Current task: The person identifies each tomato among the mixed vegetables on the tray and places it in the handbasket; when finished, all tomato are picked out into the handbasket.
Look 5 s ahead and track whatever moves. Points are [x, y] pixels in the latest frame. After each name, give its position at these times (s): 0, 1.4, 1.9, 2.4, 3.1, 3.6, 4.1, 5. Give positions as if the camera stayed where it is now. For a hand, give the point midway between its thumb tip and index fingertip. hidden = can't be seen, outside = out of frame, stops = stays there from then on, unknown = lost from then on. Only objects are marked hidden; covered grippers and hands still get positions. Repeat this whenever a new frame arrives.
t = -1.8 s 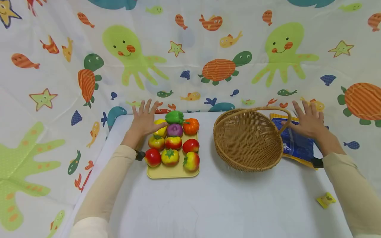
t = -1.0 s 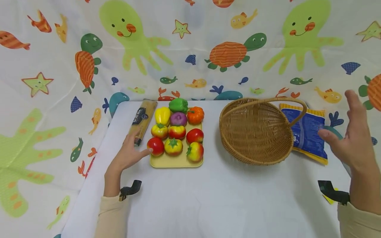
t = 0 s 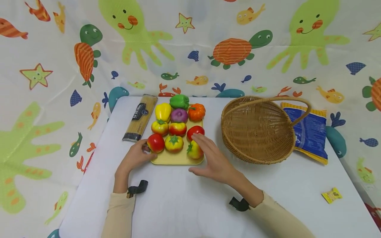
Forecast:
red-yellow tomato: [195, 150] [196, 150] [200, 146] [237, 142] [254, 112] [247, 107] [243, 122] [250, 129]
right hand: [187, 154] [190, 151] [194, 148] [232, 142] [248, 110] [242, 105] [238, 119] [239, 123]

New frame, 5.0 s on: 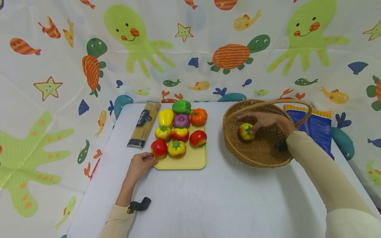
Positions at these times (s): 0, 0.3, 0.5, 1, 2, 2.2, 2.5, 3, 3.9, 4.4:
right hand: [241, 126] [241, 122] [242, 118] [255, 123] [192, 138] [187, 135] [189, 131] [192, 133] [192, 135] [187, 133]

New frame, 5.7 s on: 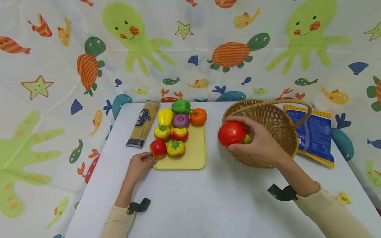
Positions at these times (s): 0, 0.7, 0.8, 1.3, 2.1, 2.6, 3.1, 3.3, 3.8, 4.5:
red tomato: [232, 134] [253, 118] [254, 116] [251, 107] [245, 119] [245, 121] [245, 121] [242, 126] [247, 132] [247, 132]
right hand: [226, 133] [250, 116] [250, 113] [245, 104] [240, 118] [241, 121] [243, 120] [243, 120] [243, 115] [255, 116]

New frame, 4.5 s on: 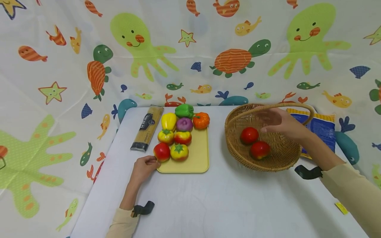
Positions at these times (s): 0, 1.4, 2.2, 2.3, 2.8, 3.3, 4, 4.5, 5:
red-yellow tomato: [179, 152] [179, 152] [179, 152] [179, 152] [179, 153] [179, 153] [187, 146] [207, 141] [237, 139]
right hand: [256, 119] [190, 149] [177, 151] [176, 151] [175, 153] [175, 152] [182, 145] [204, 140] [236, 138]

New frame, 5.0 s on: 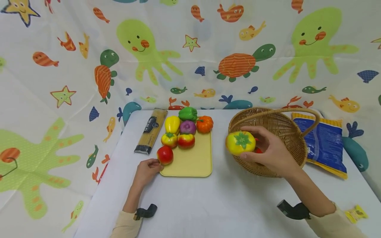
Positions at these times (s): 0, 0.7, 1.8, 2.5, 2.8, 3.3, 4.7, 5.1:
red-yellow tomato: [240, 143] [269, 120] [260, 117] [257, 124] [257, 123] [265, 128] [271, 138] [271, 138]
right hand: [239, 142] [270, 118] [256, 116] [254, 122] [254, 120] [257, 116] [207, 153] [190, 145]

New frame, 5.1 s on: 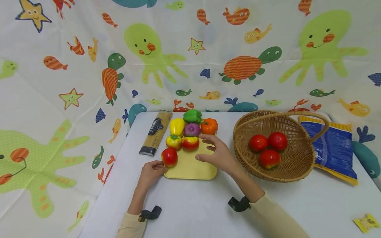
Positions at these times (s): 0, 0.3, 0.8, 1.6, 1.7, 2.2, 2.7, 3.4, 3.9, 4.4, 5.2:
red-yellow tomato: [190, 143] [190, 143] [190, 143] [190, 142] [190, 142] [191, 142] [192, 140] [213, 138] [244, 139] [263, 138] [264, 117]
right hand: [194, 147] [191, 142] [187, 142] [186, 143] [186, 143] [187, 142] [190, 140] [212, 138] [245, 140] [265, 136] [263, 114]

